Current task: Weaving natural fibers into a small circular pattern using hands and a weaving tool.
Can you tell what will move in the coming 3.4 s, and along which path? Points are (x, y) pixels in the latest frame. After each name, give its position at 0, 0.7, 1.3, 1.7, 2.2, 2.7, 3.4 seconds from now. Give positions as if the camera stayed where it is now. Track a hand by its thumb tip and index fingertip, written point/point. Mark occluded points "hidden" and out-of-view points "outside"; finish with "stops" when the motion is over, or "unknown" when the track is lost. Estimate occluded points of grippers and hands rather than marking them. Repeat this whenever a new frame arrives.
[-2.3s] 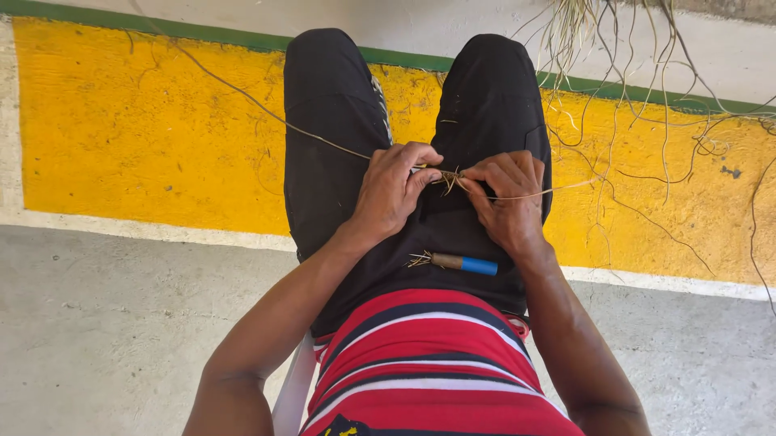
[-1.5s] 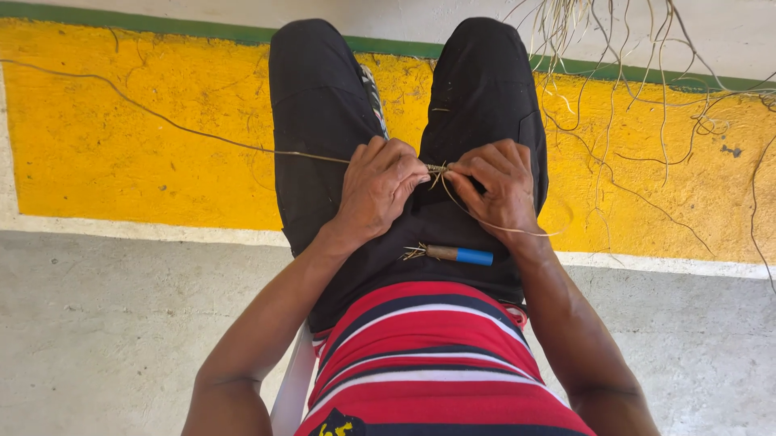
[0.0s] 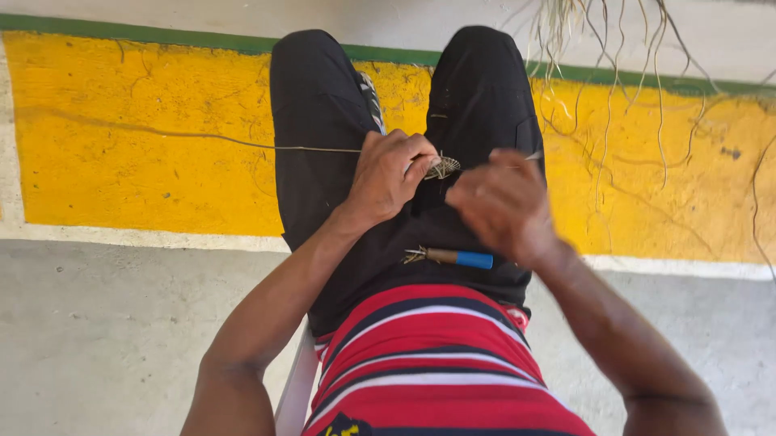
left hand: (434, 156)/(431, 156) (436, 171)/(439, 167) (436, 170)/(441, 167) (433, 160)/(441, 153) (445, 171)/(445, 158) (444, 173)/(447, 150) (445, 172)/(448, 143)
right hand: (464, 195)/(463, 187) (468, 102)/(460, 101) (484, 55)/(489, 62) unknown

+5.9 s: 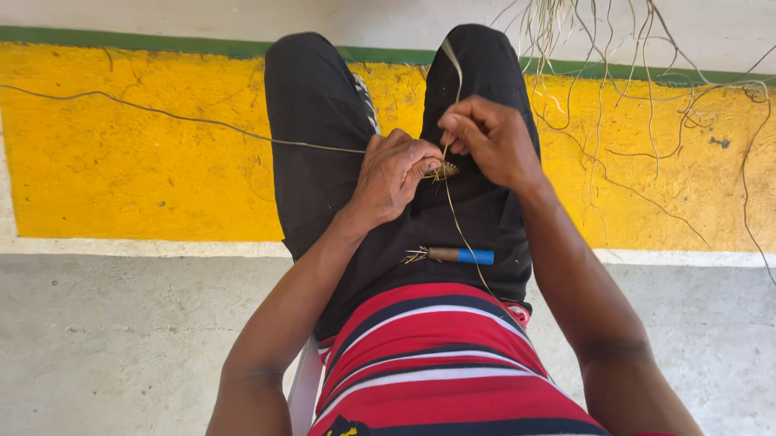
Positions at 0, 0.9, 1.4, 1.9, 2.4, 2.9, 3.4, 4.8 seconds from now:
small round woven fiber piece with trailing strands: (443, 171) (437, 165) (435, 162) (365, 102) (373, 88) (364, 43) (336, 36) (403, 147)
blue-handled awl: (458, 254) (458, 254) (458, 254) (458, 254) (458, 254) (458, 254) (458, 254) (438, 262)
knife with wrapped wooden handle: hidden hidden hidden hidden outside (403, 94) (395, 25) (463, 274)
left hand: (439, 164)/(439, 160) (435, 159)/(440, 150) (432, 151)/(433, 149) (348, 91)/(344, 81) (359, 80)/(356, 72) (349, 41)/(342, 32) (327, 46)/(317, 25) (405, 140)/(401, 134)

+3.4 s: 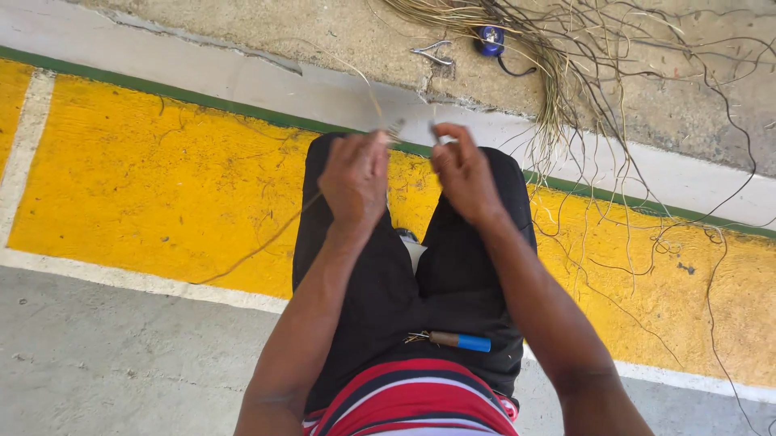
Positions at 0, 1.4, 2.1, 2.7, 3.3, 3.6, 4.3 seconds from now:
small round woven fiber piece with trailing strands: (388, 136) (427, 231) (450, 238) stops
blue-handled awl: (458, 340) (442, 341) (476, 269) (467, 269) (476, 259) (471, 270) (471, 268)
knife with wrapped wooden handle: (435, 133) (477, 360) stops
left hand: (379, 142)/(375, 125) (430, 226)/(426, 220) (449, 243)/(451, 228) (449, 248)/(457, 234) (445, 247)/(435, 237) (458, 249)/(456, 240) (454, 255)/(454, 244)
right hand: (439, 146)/(438, 130) (454, 354)/(453, 330) (470, 271)/(470, 248) (463, 272)/(461, 249) (470, 261)/(473, 237) (468, 273)/(465, 248) (463, 275)/(464, 249)

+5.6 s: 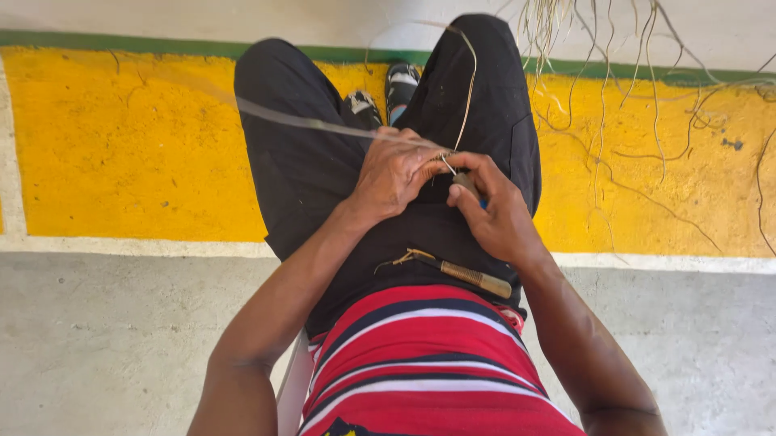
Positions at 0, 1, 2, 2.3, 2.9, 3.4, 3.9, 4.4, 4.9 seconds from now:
small round woven fiber piece with trailing strands: (439, 155) (439, 154) (445, 153) (445, 157) (445, 153) (445, 149) (442, 146) (431, 141) (440, 164)
blue-handled awl: (464, 184) (466, 184) (471, 185) (471, 187) (474, 182) (473, 179) (474, 174) (467, 258) (467, 258)
left hand: (446, 170)/(448, 154) (443, 167)/(449, 152) (448, 164)/(450, 149) (448, 170)/(452, 151) (449, 164)/(450, 154) (447, 163)/(449, 151) (443, 154)/(444, 147) (423, 135)/(430, 132) (437, 159)/(437, 141)
right hand: (453, 191)/(451, 162) (455, 193)/(452, 157) (459, 190)/(455, 157) (457, 193)/(455, 160) (460, 189)/(456, 156) (458, 190)/(453, 153) (455, 185)/(448, 154) (481, 219)/(482, 204) (451, 170)/(458, 160)

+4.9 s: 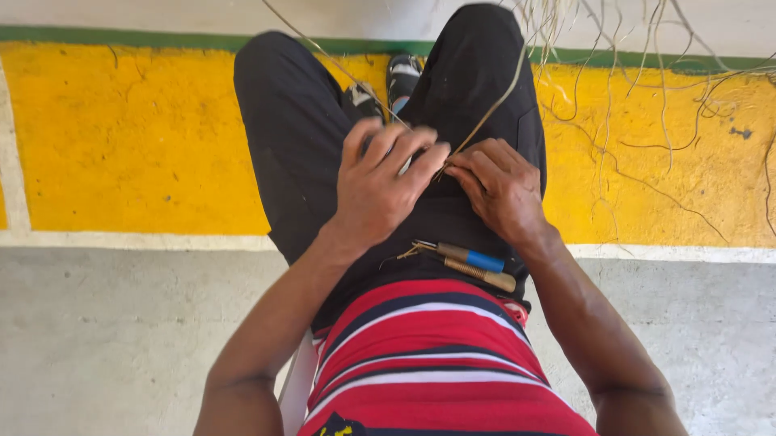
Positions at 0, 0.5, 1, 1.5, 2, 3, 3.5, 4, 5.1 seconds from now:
small round woven fiber piece with trailing strands: (439, 167) (443, 168) (453, 159) (449, 158) (452, 158) (441, 156) (440, 156) (439, 157) (444, 171)
left hand: (436, 162)/(435, 144) (440, 173)/(433, 156) (446, 159)/(450, 150) (453, 152)/(455, 147) (462, 153)/(455, 147) (447, 155)/(447, 138) (446, 158)/(447, 134) (437, 158)/(446, 130) (431, 170)/(437, 160)
right hand: (451, 173)/(458, 163) (455, 184)/(461, 173) (460, 136)/(465, 130) outside unknown

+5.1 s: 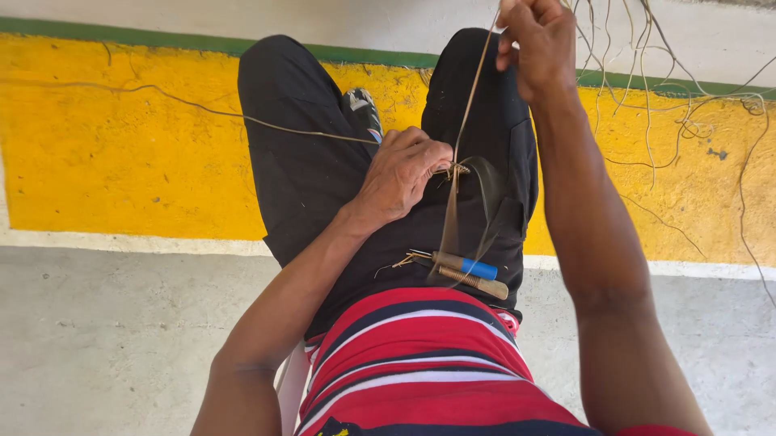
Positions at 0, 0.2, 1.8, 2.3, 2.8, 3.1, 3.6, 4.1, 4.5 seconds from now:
small round woven fiber piece with trailing strands: (453, 168) (434, 165) (443, 174) (437, 167) (433, 159) (426, 164) stops
left hand: (440, 167)/(449, 157) (425, 155)/(428, 151) (433, 169)/(448, 163) (428, 159)/(444, 154) (425, 147)/(429, 144) (429, 140)/(429, 147) (425, 145)/(429, 144) (423, 153)/(434, 135) (422, 159)/(436, 137)
right hand: (509, 9)/(504, 18) (466, 125)/(463, 106) (449, 94)/(447, 104) unknown

